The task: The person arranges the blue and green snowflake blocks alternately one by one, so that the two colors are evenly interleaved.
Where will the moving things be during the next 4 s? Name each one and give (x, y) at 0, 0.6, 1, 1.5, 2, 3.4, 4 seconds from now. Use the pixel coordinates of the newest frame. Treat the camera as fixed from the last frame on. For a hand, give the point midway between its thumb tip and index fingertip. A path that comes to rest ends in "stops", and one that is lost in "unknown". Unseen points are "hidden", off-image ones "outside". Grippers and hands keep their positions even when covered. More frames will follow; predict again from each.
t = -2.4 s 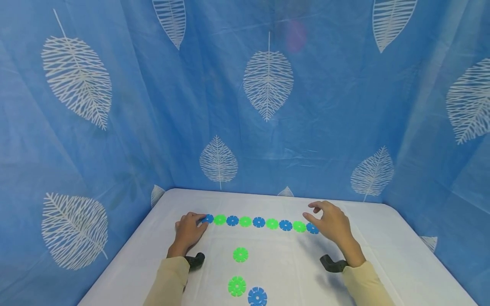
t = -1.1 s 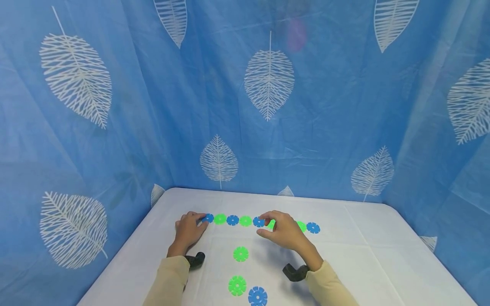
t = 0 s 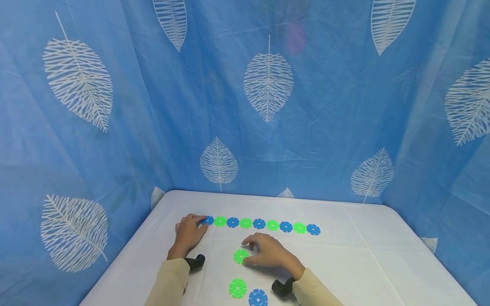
green snowflake block: (241, 256) (241, 256) (241, 256) (241, 257) (241, 257) (248, 243) (285, 210)
right hand: (244, 255) (243, 258) (242, 259) (242, 259) (242, 259) (249, 245) (287, 213)

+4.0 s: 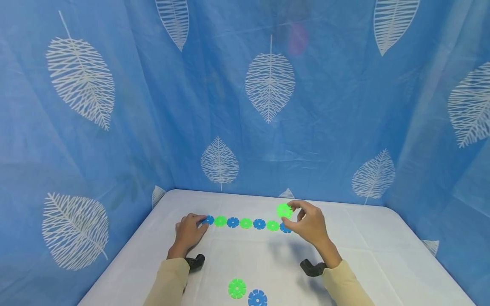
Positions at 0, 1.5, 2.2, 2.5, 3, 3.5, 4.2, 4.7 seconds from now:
green snowflake block: (285, 211) (330, 212) (329, 225) (328, 226) stops
right hand: (287, 214) (334, 215) (332, 227) (331, 229) (331, 231) (332, 232) (331, 230) (332, 214)

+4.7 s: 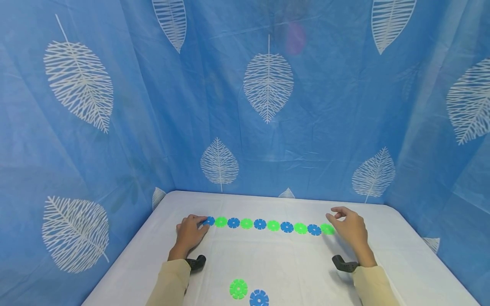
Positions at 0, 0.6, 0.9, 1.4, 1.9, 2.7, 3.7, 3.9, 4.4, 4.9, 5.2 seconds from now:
blue snowflake block: (260, 299) (260, 299) (260, 299) (260, 299) (260, 299) (260, 299) (259, 299) (259, 299) (259, 297) (261, 287) (265, 274)
right hand: (332, 214) (317, 202) (302, 208) (270, 240) (257, 266) (255, 299) (257, 304) (257, 305) (256, 302) (259, 290) (264, 279)

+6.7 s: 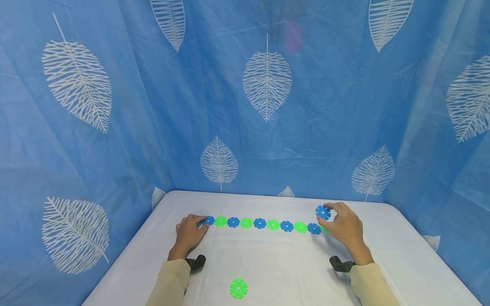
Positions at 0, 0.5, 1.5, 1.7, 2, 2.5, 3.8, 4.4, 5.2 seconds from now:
blue snowflake block: (323, 212) (336, 217) (340, 217) (340, 217) (340, 218) (341, 218) hidden (342, 216) (342, 216)
right hand: (324, 213) (338, 216) (343, 219) (343, 219) (343, 219) (343, 218) (311, 192) (280, 214) (253, 257)

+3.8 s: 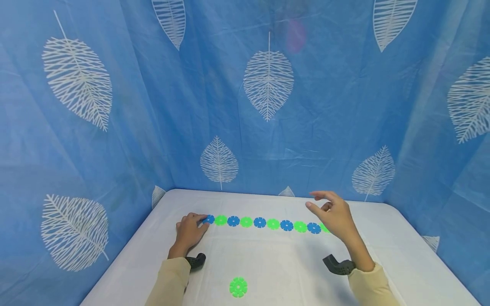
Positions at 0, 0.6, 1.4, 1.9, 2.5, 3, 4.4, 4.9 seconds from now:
green snowflake block: (238, 287) (238, 287) (238, 287) (238, 287) (238, 286) (238, 287) (239, 287) (246, 269)
right hand: (310, 201) (274, 222) (243, 266) (239, 282) (239, 289) (239, 289) (238, 290) (246, 272)

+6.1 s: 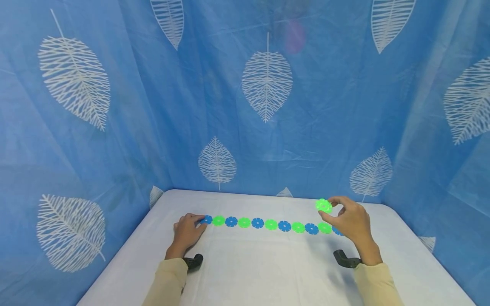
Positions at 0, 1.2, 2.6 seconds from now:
green snowflake block: (324, 206) (354, 220) (353, 230)
right hand: (327, 211) (359, 222) (359, 232)

